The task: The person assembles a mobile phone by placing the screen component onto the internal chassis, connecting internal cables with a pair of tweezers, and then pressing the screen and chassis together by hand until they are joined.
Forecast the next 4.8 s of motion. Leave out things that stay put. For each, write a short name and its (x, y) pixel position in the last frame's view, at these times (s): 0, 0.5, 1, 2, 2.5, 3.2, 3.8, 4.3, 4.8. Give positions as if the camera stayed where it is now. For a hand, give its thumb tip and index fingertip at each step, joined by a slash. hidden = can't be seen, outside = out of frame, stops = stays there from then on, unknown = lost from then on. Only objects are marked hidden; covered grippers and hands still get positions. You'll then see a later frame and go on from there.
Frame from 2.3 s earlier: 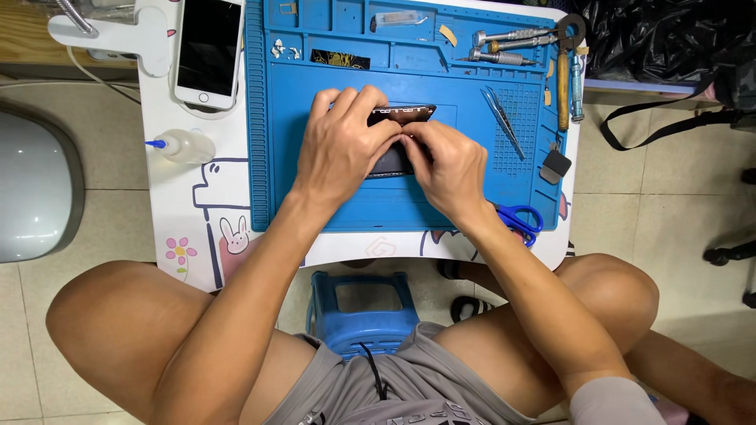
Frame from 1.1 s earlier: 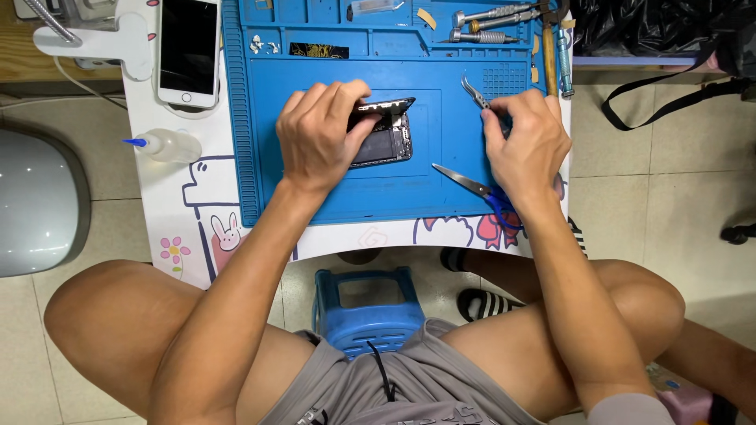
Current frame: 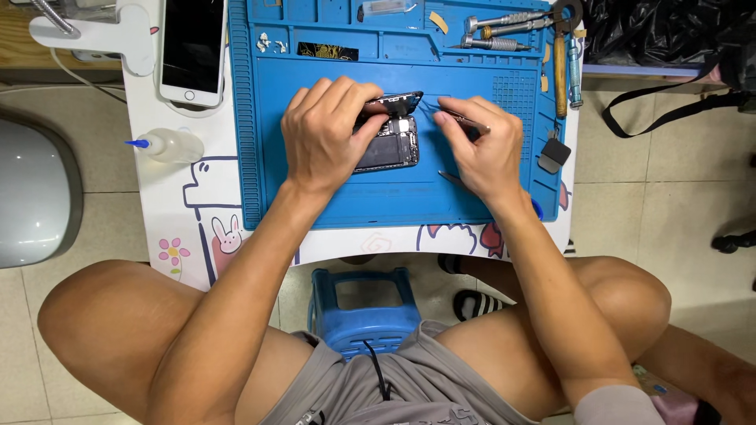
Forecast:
curved metal tweezers: (455, 117) (434, 132) (428, 132) (428, 132) (422, 135) (426, 133) (428, 131) (431, 128) (444, 120)
left hand: (386, 109)/(375, 99) (386, 109)/(374, 100) (383, 108)/(376, 99) (372, 128)/(370, 131) (388, 129)/(376, 126) (379, 115)/(377, 130) (375, 115)/(382, 123) (375, 116)/(380, 126) (374, 117)/(378, 128)
right hand: (437, 113)/(436, 101) (412, 137)/(413, 127) (410, 130)/(409, 127) (411, 130)/(407, 130) (404, 135)/(402, 129) (408, 131)/(406, 125) (410, 130)/(409, 127) (413, 127)/(411, 124) (426, 115)/(421, 116)

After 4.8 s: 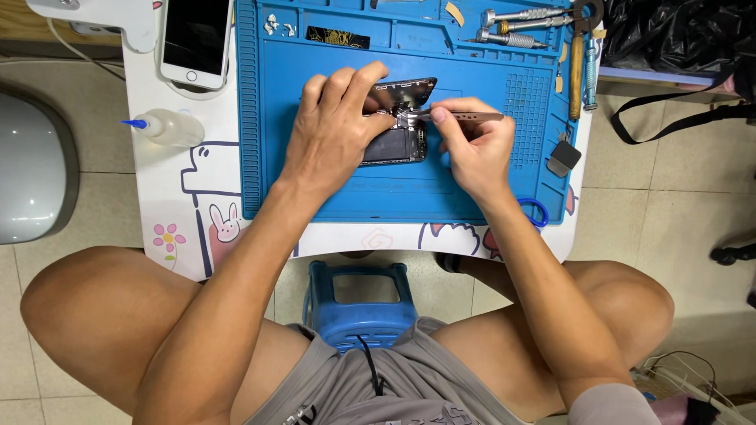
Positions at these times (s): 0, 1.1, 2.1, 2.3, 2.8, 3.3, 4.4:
curved metal tweezers: (457, 116) (448, 124) (443, 122) (446, 122) (446, 125) (440, 130) (440, 129)
left hand: (384, 109)/(388, 121) (382, 107)/(384, 120) (376, 105)/(372, 124) (381, 106)/(373, 127) (370, 103)/(372, 124) stops
right hand: (438, 110)/(432, 110) (428, 118)/(425, 121) (423, 118)/(421, 119) (429, 116)/(425, 119) (427, 120)/(424, 122) (417, 126)/(417, 126) (419, 124)/(418, 123)

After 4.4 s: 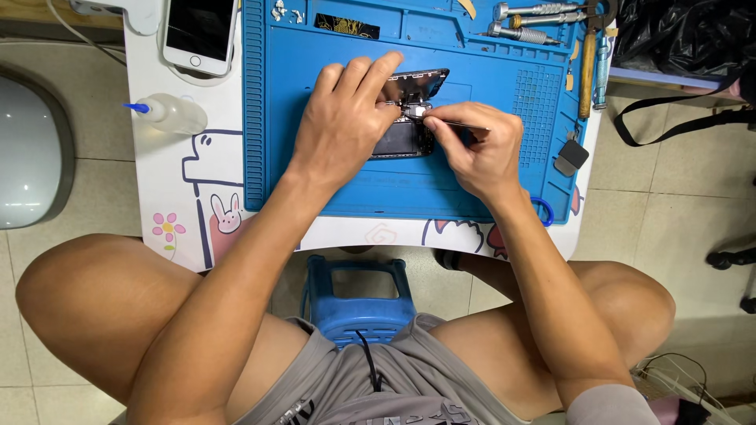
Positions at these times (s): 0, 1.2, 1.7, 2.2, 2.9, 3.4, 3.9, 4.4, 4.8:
black phone screen assembly: (397, 87) (395, 87) (395, 87) (395, 88) (395, 90) (393, 87) (387, 82) stops
left hand: (379, 88)/(380, 113) (393, 97)/(388, 111) (390, 96)/(388, 112) (387, 95)/(382, 116) (391, 95)/(384, 114) (388, 94)/(385, 115) (358, 82)/(372, 50) (341, 85)/(354, 64) (339, 79)/(353, 61)

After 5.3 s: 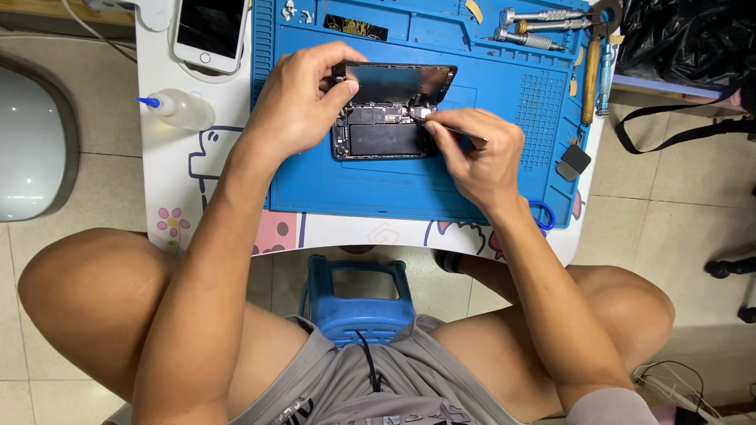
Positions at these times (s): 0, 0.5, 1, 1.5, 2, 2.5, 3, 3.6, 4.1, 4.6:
curved metal tweezers: (449, 129) (451, 124) (447, 128) (467, 112) (466, 110) (465, 109) (464, 110) (480, 115) (494, 120) (494, 120)
right hand: (430, 121)/(428, 123) (433, 118)/(427, 118) (428, 120)/(425, 121) (446, 104)/(444, 108) (445, 103)/(439, 110) (444, 103)/(439, 110) (442, 103)/(438, 111) (529, 74)/(533, 89) (426, 130)/(421, 117) (415, 127)/(416, 107)

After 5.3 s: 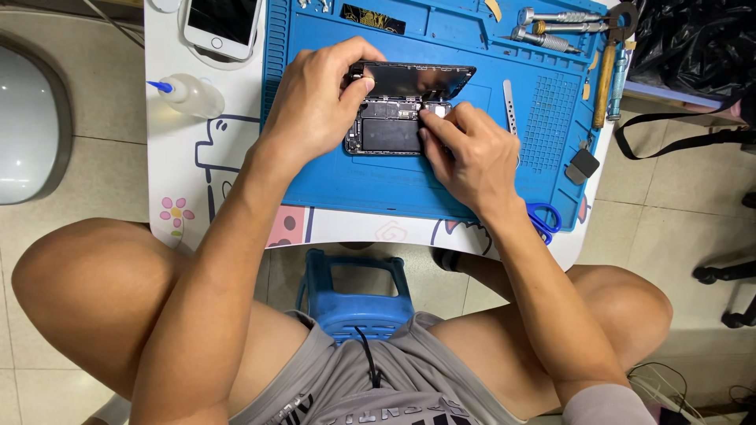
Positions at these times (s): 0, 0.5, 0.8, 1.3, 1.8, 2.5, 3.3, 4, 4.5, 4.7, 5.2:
left hand: (371, 79)/(379, 65) (367, 79)/(376, 66) (369, 81)/(378, 68) (370, 78)/(376, 64) (369, 79)/(378, 66) (367, 79)/(377, 68) (370, 82)/(379, 70) (370, 85)/(379, 72) (370, 85)/(378, 73) (371, 88)/(379, 74) (368, 89)/(380, 80)
right hand: (425, 126)/(425, 113) (427, 125)/(424, 111) (425, 125)/(425, 111) (424, 128)/(424, 113) (420, 128)/(422, 116) (418, 126)/(425, 113) (425, 130)/(425, 111) (424, 133)/(427, 113) (441, 118)/(441, 100) (432, 116)/(432, 109) (431, 128)/(425, 113)

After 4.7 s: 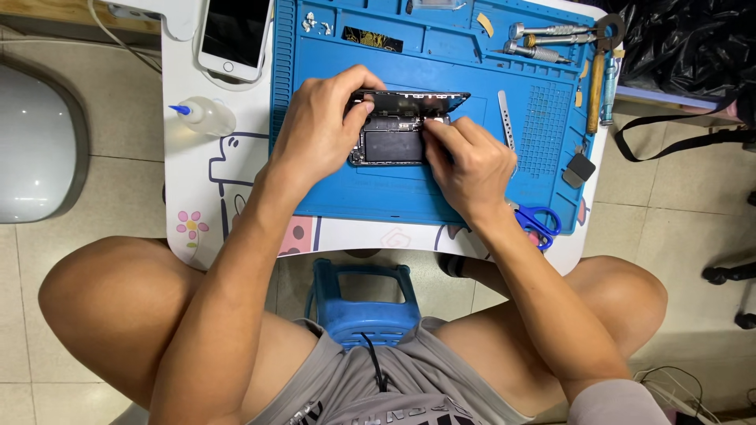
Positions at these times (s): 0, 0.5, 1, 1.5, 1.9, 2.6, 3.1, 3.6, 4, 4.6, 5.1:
black phone screen assembly: (408, 104) (409, 106) (408, 107) (408, 107) (409, 106) (409, 106) (409, 104) (410, 105) (410, 107) (409, 107) (407, 122)
left hand: (371, 104)/(378, 90) (369, 105)/(379, 96) (367, 105)/(377, 96) (366, 106)/(377, 100) (367, 105)/(377, 97) (369, 106)/(378, 96) (369, 105)/(378, 94) (368, 106)/(378, 95) (368, 107)/(378, 95) (368, 107)/(378, 96) (368, 125)/(383, 122)
right hand: (430, 128)/(429, 121) (429, 139)/(423, 125) (411, 137)/(421, 124) (416, 138)/(426, 139) (407, 144)/(425, 132) (418, 144)/(420, 128) (421, 153)/(419, 128) (427, 156)/(419, 124) (426, 158)/(427, 125) (425, 158)/(427, 128) (450, 152)/(466, 142)

